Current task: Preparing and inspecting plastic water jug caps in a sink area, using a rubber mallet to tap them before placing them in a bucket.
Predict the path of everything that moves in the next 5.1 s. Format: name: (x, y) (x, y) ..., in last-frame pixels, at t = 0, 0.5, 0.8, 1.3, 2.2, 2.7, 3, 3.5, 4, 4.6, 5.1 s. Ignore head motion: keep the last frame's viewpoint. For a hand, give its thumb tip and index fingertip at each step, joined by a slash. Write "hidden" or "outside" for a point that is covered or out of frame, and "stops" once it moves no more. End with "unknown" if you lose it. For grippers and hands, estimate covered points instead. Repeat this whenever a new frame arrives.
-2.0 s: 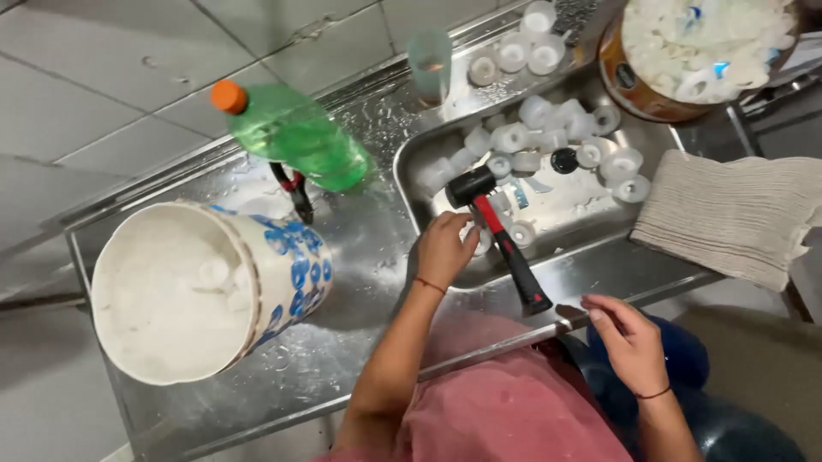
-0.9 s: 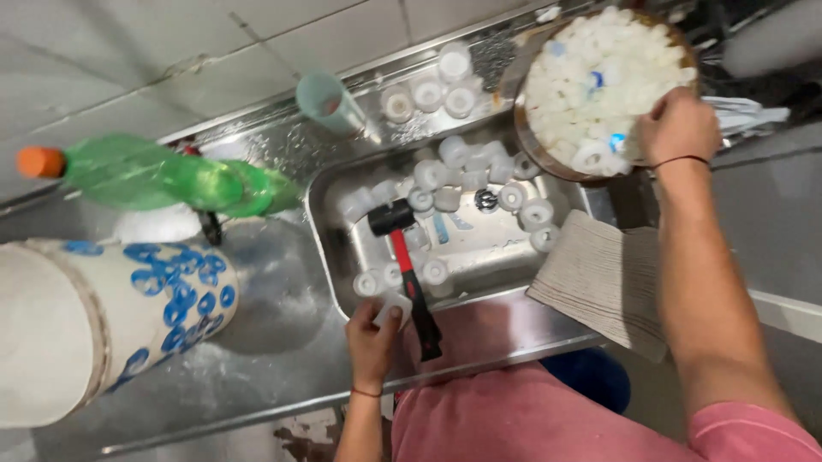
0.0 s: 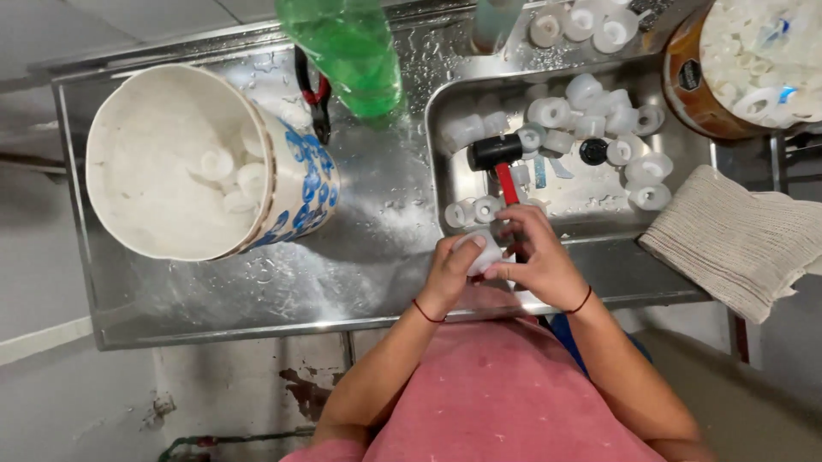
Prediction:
translucent white jug cap: (480, 252) (385, 277) (148, 190) hidden hidden hidden hidden hidden hidden hidden hidden
translucent white jug cap: hidden hidden hidden hidden (562, 211) (562, 206) (507, 237) (333, 304) (118, 242) hidden hidden
left hand: (484, 238)/(487, 260) (387, 270)/(386, 267) (209, 216)/(55, 194) (517, 182)/(514, 165) (520, 228)/(527, 226) (528, 208)/(540, 217) (497, 238)/(502, 252) (394, 293)/(385, 274) (42, 401)/outside (501, 145)/(505, 116) (500, 135)/(508, 117)
right hand: (483, 272)/(499, 216) (383, 289)/(383, 260) (459, 269)/(457, 254) (587, 301)/(582, 293) (799, 93)/(805, 86) (585, 249)/(583, 227) (503, 262)/(533, 221) (395, 289)/(393, 252) (502, 290)/(500, 274) (632, 311)/(629, 296) outside

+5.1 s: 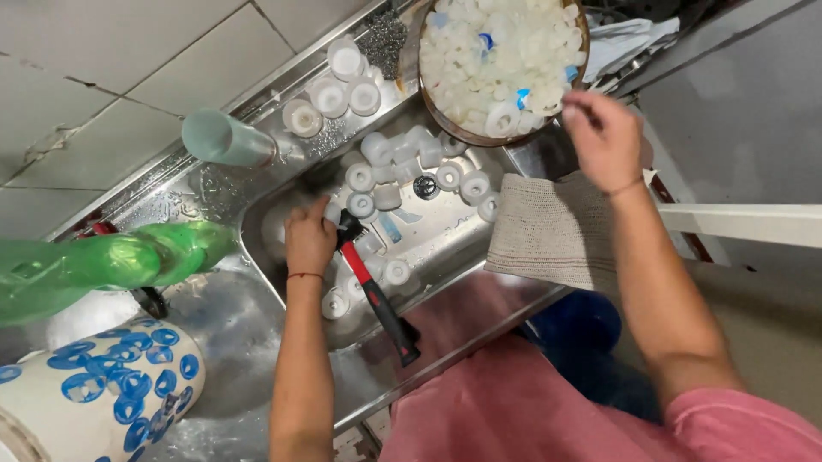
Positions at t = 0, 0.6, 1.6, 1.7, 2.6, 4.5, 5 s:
translucent white jug cap: hidden (329, 318) outside outside outside hidden hidden
translucent white jug cap: hidden hidden (282, 245) (282, 245) (282, 245) (272, 374) (220, 441)
left hand: (326, 221)/(326, 200) (342, 337)/(327, 301) (263, 409)/(286, 419) (243, 432)/(265, 443) outside (261, 359)/(301, 343) (268, 375)/(289, 382)
right hand: (568, 110)/(565, 96) (594, 46)/(601, 34) outside/(226, 441) outside (399, 393)/(392, 379) (502, 189)/(497, 180) (275, 414)/(291, 385)

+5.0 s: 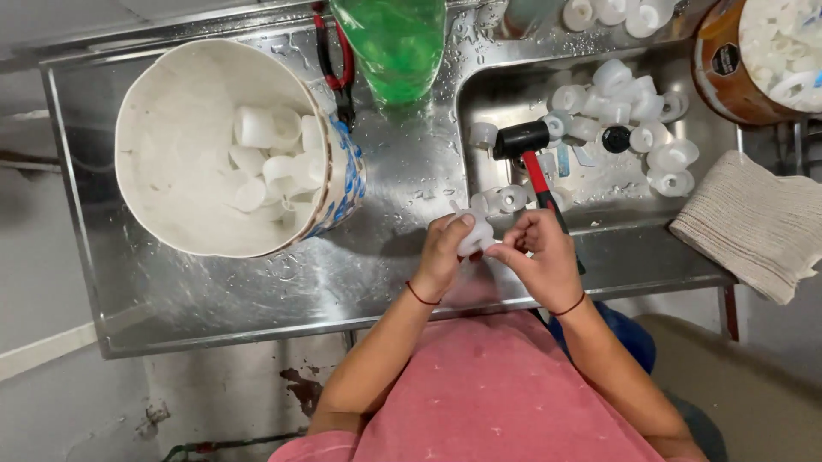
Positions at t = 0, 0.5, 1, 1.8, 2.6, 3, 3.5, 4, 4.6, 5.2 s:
translucent white jug cap: (474, 235) (412, 261) (220, 173) hidden hidden hidden hidden hidden hidden hidden
translucent white jug cap: (569, 99) (569, 99) (569, 99) (569, 99) (564, 216) (581, 221) (485, 250) (434, 270) (263, 231) hidden
translucent white jug cap: (483, 135) (483, 135) (483, 135) (483, 135) (483, 135) (483, 135) (483, 135) (483, 135) (483, 135) (510, 170)
small white plastic plug: hidden hidden hidden hidden outside (609, 229) hidden hidden (260, 235) hidden
left hand: (471, 218)/(478, 236) (431, 238)/(450, 247) (151, 299)/(23, 252) (538, 119)/(542, 115) (557, 200)/(561, 204) (561, 200)/(582, 223) (484, 230)/(495, 252) (434, 251)/(443, 268) (322, 232)/(237, 206) (485, 158)/(499, 134)
right hand: (490, 247)/(517, 228) (425, 261)/(420, 239) (577, 262)/(571, 251) (780, 236)/(770, 232) outside (615, 230)/(611, 224) (486, 265)/(500, 251) (424, 286)/(417, 250) (497, 263)/(496, 238) (656, 295)/(650, 282)

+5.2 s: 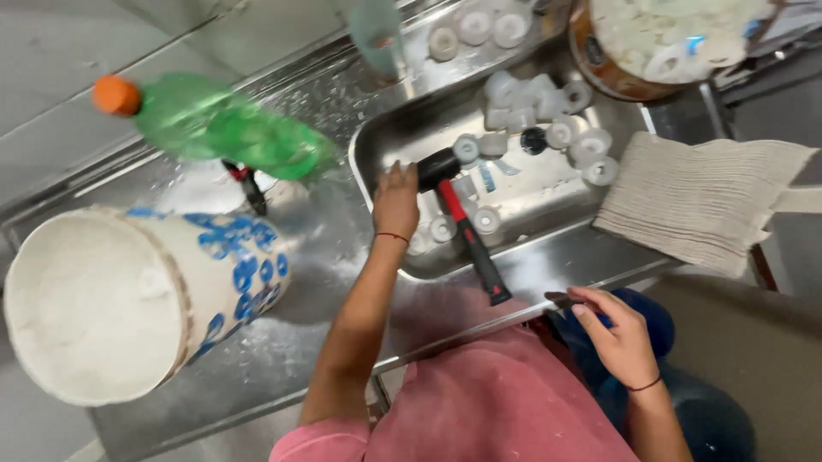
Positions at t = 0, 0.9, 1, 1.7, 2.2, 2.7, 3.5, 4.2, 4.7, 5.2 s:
translucent white jug cap: (423, 208) (470, 278) (477, 281) (404, 299) (333, 348) (303, 367) (109, 363) hidden hidden hidden
left hand: (405, 194)/(412, 168) (436, 251)/(450, 241) (442, 254)/(464, 246) (405, 265)/(431, 269) (367, 298)/(384, 310) (336, 320)/(360, 334) (221, 378)/(172, 365) (464, 169)/(464, 170) (476, 169)/(478, 160) (585, 178)/(588, 139)
right hand: (577, 307)/(572, 293) (717, 40)/(714, 29) (745, 38)/(744, 23) (420, 313)/(420, 304) (352, 356)/(340, 315) (322, 358)/(315, 335) (518, 304)/(513, 293) (682, 223)/(676, 215) (740, 52)/(750, 38) (762, 99)/(767, 86)

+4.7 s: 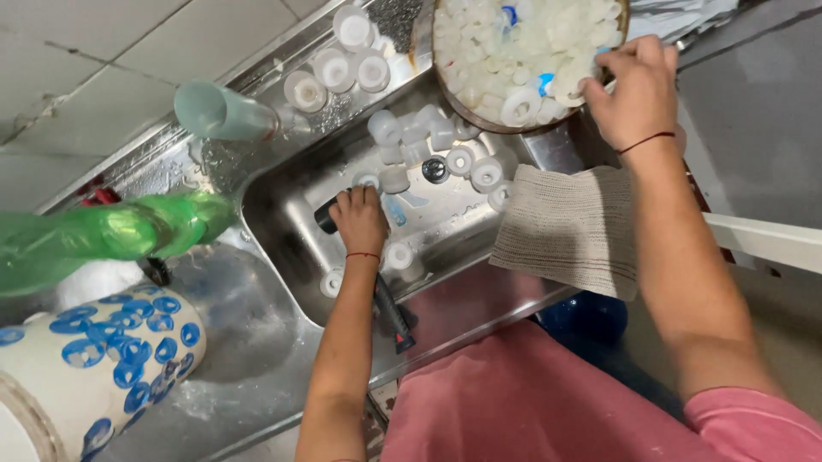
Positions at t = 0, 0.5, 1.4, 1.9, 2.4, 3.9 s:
translucent white jug cap: (487, 173) (487, 173) (345, 323) (259, 393) outside hidden
translucent white jug cap: (460, 162) (460, 162) (460, 162) (460, 162) (460, 162) (380, 286)
small white plastic plug: hidden (601, 142) (326, 363) hidden hidden hidden
left hand: (370, 206)/(369, 197) (480, 202)/(475, 166) (325, 330)/(346, 327) (245, 402)/(268, 408) outside (366, 285)/(392, 293)
right hand: (590, 79)/(599, 64) (600, 140)/(602, 128) (330, 368)/(339, 327) (213, 445)/(196, 429) (253, 402)/(243, 386) (597, 83)/(607, 61)

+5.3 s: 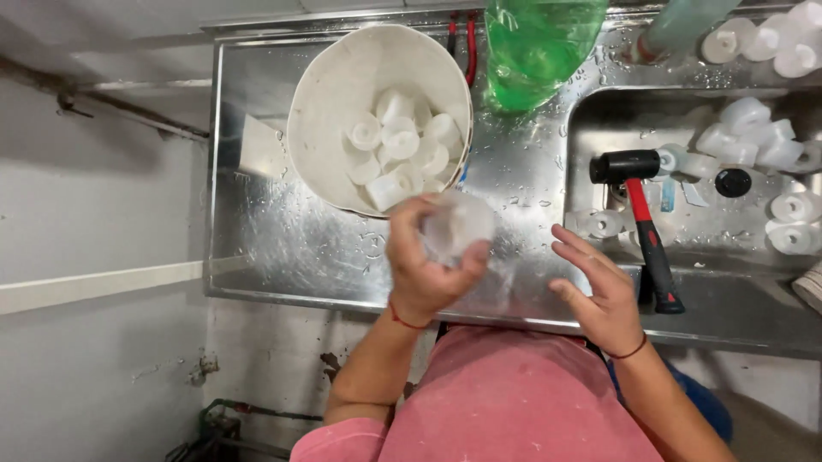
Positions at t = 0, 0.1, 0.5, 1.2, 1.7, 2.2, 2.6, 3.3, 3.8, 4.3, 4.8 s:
translucent white jug cap: (456, 227) (421, 170) hidden hidden hidden hidden hidden hidden hidden hidden hidden
translucent white jug cap: hidden hidden hidden hidden outside (705, 227) (643, 254) (516, 272) (411, 150) hidden hidden
translucent white jug cap: (808, 157) (808, 157) (808, 157) (808, 157) (808, 157) (808, 157) (808, 157) (808, 157) (808, 157) (808, 157) outside
small white plastic plug: (452, 228) (424, 169) hidden hidden hidden hidden hidden hidden hidden hidden hidden
small white plastic plug: hidden hidden hidden hidden hidden outside (653, 268) hidden hidden hidden hidden
left hand: (488, 240)/(438, 204) (457, 191)/(387, 164) (615, 195)/(596, 177) (750, 166)/(778, 158) outside/(807, 212) (699, 227)/(704, 228) (628, 231)/(638, 255) (532, 274)/(514, 254) (371, 236)/(343, 210) (762, 212)/(769, 190) (807, 208)/(794, 202)
right hand: (551, 280)/(557, 246) (583, 281)/(584, 258) (710, 337)/(701, 324) outside outside outside (659, 275)/(668, 260) (535, 278)/(537, 247) (657, 308)/(650, 298) (798, 359)/(793, 346) outside

